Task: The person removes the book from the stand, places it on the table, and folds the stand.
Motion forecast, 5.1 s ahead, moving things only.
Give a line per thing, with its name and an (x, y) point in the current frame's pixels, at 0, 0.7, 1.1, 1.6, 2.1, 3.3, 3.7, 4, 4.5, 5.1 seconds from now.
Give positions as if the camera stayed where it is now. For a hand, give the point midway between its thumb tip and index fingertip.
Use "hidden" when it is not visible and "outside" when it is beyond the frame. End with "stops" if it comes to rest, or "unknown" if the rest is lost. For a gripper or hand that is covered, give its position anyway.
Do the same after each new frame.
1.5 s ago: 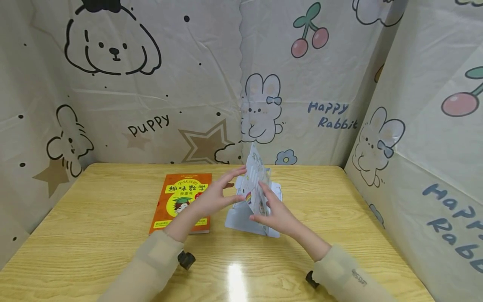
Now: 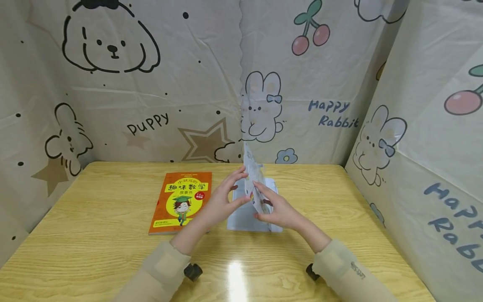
light blue folding book stand: (255, 193) (255, 193) (255, 193) (254, 193) (255, 195) (267, 194) stops
left hand: (249, 186) (251, 186) (251, 187) (238, 184) unknown
right hand: (253, 197) (255, 197) (255, 197) (248, 191) (243, 189) (276, 182) (284, 181) (287, 181) (291, 182) (291, 181)

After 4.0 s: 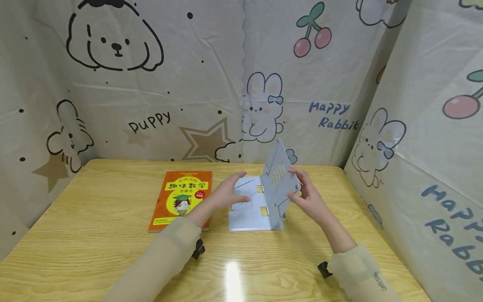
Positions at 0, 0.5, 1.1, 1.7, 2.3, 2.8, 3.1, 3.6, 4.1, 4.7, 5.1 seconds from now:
left hand: (248, 184) (245, 189) (244, 194) (247, 196) (247, 199) (246, 198) (245, 197) (246, 185) (261, 181) (272, 177) (270, 177)
right hand: (287, 181) (291, 182) (291, 181) (292, 182) (293, 182) (292, 182) (291, 181) (287, 180) (283, 178) (269, 181) (265, 183)

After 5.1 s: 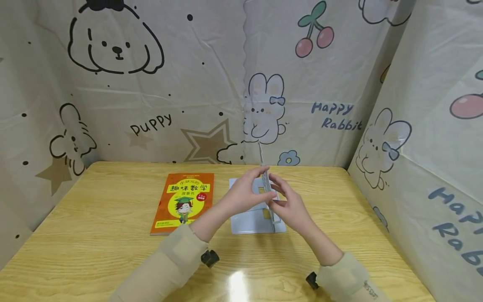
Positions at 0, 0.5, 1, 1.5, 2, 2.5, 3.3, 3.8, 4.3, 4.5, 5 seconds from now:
light blue folding book stand: (266, 194) (264, 193) (263, 195) (260, 195) (256, 196) (254, 197) (256, 200) stops
left hand: (271, 179) (267, 179) (257, 182) (250, 184) (242, 188) (232, 194) (228, 206) (226, 211) (226, 215) stops
right hand: (267, 186) (272, 189) (279, 193) (276, 203) (276, 203) (275, 203) (283, 203) stops

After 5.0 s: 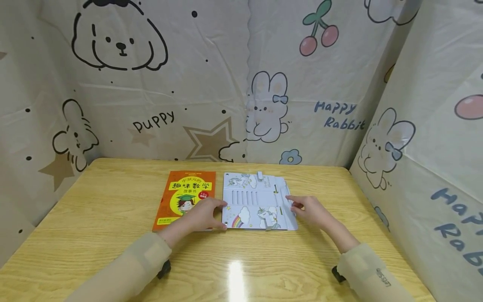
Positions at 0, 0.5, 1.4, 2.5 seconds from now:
right hand: (287, 201) (287, 201) (285, 200) (278, 205)

